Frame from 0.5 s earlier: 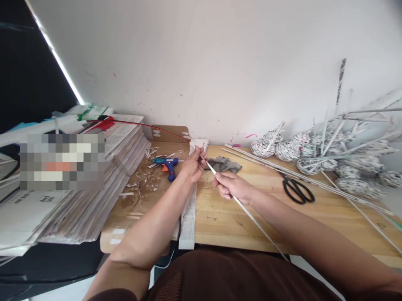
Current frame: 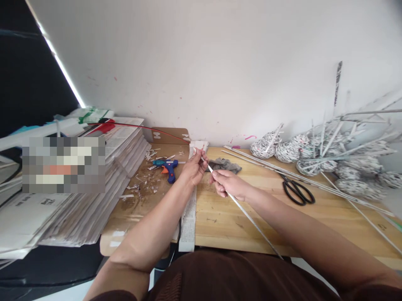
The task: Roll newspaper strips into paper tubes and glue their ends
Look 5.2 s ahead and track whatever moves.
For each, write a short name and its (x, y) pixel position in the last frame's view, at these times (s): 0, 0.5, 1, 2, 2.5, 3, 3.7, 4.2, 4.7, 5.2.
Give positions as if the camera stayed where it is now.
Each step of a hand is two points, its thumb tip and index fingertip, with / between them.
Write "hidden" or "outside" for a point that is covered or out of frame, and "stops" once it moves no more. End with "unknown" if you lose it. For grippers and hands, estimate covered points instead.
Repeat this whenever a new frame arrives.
long white rolled paper tube: (235, 201) (236, 200) (238, 197) (240, 198) (238, 198) (239, 199) (241, 198) (239, 196) (240, 191) (248, 195)
left hand: (199, 149)/(203, 152) (201, 149)/(205, 153) (200, 149)/(203, 153) (194, 146)/(200, 149) (197, 148)/(202, 150) (198, 148)/(203, 151) (195, 147)/(201, 150) (191, 145)/(196, 148) (185, 145)/(192, 147) (183, 145)/(190, 146)
right hand: (213, 170)/(212, 180) (210, 166)/(213, 176) (209, 168)/(210, 177) (223, 175)/(222, 190) (217, 174)/(217, 185) (211, 164)/(210, 175) (217, 171)/(220, 185) (228, 180)/(225, 193) (235, 195)/(240, 201) (255, 198)/(259, 216)

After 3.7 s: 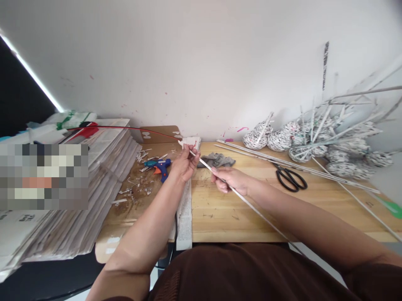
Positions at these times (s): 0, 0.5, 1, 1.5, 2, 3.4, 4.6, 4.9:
left hand: (186, 144)/(191, 147) (181, 143)/(186, 146) (175, 143)/(182, 145) stops
right hand: (209, 167)/(213, 181) (220, 175)/(219, 189) (229, 189)/(234, 194) (249, 190)/(254, 208) (248, 194)/(250, 206) (232, 188)/(234, 188) (248, 190)/(250, 202) (244, 188)/(241, 201)

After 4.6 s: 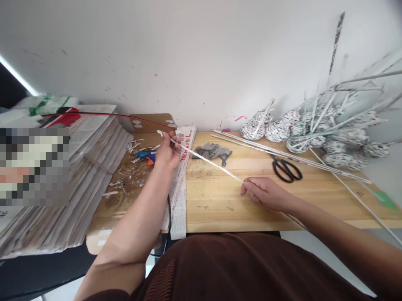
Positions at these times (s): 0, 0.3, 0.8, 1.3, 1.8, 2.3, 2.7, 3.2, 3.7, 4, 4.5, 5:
long white rolled paper tube: (236, 178) (236, 183) (228, 178) (222, 173) (226, 180) (225, 179) (225, 179) (205, 155) (224, 207) (231, 219) (219, 220) (218, 221)
left hand: (164, 132)/(172, 133) (166, 132)/(173, 133) (170, 132)/(177, 135) (174, 133)/(181, 135) (178, 133)/(185, 135) (181, 132)/(187, 136) (182, 133)/(189, 135) (184, 132)/(191, 133) (178, 159)/(186, 159) (172, 169)/(178, 168) (173, 178)/(177, 174) (173, 182)/(179, 175)
right hand: (244, 182)/(245, 193) (240, 179)/(236, 192) (218, 175)/(221, 181) (209, 164)/(213, 172) (202, 158)/(208, 169) (200, 155)/(204, 166) (196, 157)/(204, 162) (199, 160)/(206, 163) (194, 181)/(202, 191) (188, 191)/(197, 196) (185, 193)/(191, 203) (184, 192)/(191, 201)

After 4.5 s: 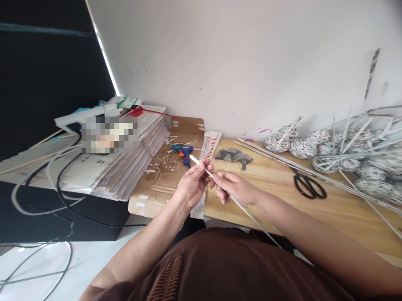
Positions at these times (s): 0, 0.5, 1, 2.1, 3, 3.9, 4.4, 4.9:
long white rolled paper tube: (237, 203) (236, 204) (242, 207) (214, 198) (199, 196) (205, 192) stops
blue hot glue gun: (185, 151) (185, 151) (185, 151) (185, 151) (183, 135) (208, 157) stops
left hand: (205, 164)/(208, 162) (205, 166)/(209, 164) (202, 167)/(204, 164) (191, 171)/(188, 172) (175, 174)/(174, 173) (179, 162)/(176, 162) stops
right hand: (214, 176)/(215, 187) (212, 176)/(215, 187) (209, 180)/(212, 189) (185, 167)/(191, 171) (178, 147)/(180, 146) (204, 170)/(200, 167) (203, 171)/(201, 170) unknown

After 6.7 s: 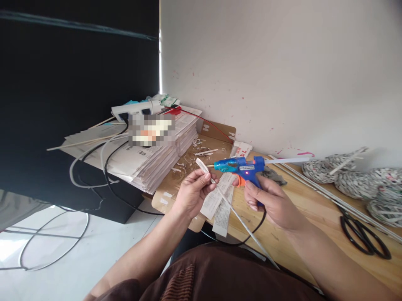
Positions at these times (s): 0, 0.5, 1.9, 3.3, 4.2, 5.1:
long white rolled paper tube: (236, 214) (235, 214) (235, 213) (231, 214) (275, 230) (279, 229)
blue hot glue gun: (245, 168) (238, 170) (241, 168) (211, 156) (213, 160) (213, 160)
left hand: (211, 175)/(208, 174) (210, 175)/(207, 174) (210, 176)/(207, 175) (205, 176)/(201, 176) (235, 183)/(231, 182) (241, 188)/(235, 187)
right hand: (245, 181)/(243, 188) (242, 185)/(246, 195) (242, 180)/(240, 188) (209, 154)/(212, 164) (246, 197)/(248, 206) (254, 206)/(253, 215)

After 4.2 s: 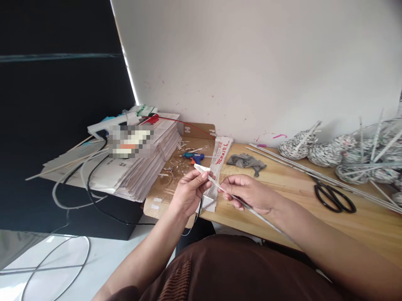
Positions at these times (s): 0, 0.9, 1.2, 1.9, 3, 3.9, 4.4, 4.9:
long white rolled paper tube: (246, 207) (251, 205) (257, 212) (268, 218) (271, 218) (279, 222) (300, 203) (344, 183)
left hand: (209, 174)/(207, 174) (216, 177)/(212, 178) (219, 179)/(215, 178) (227, 179)/(223, 178) (235, 182)/(230, 184) (235, 179)/(230, 180) (219, 169)/(215, 167) (192, 164)/(189, 171)
right hand: (219, 184)/(225, 192) (228, 190)/(231, 199) (232, 188)/(236, 203) (238, 192)/(238, 204) (249, 196)/(248, 210) (256, 202)/(252, 216) (300, 203)/(290, 205) (309, 166)/(301, 161)

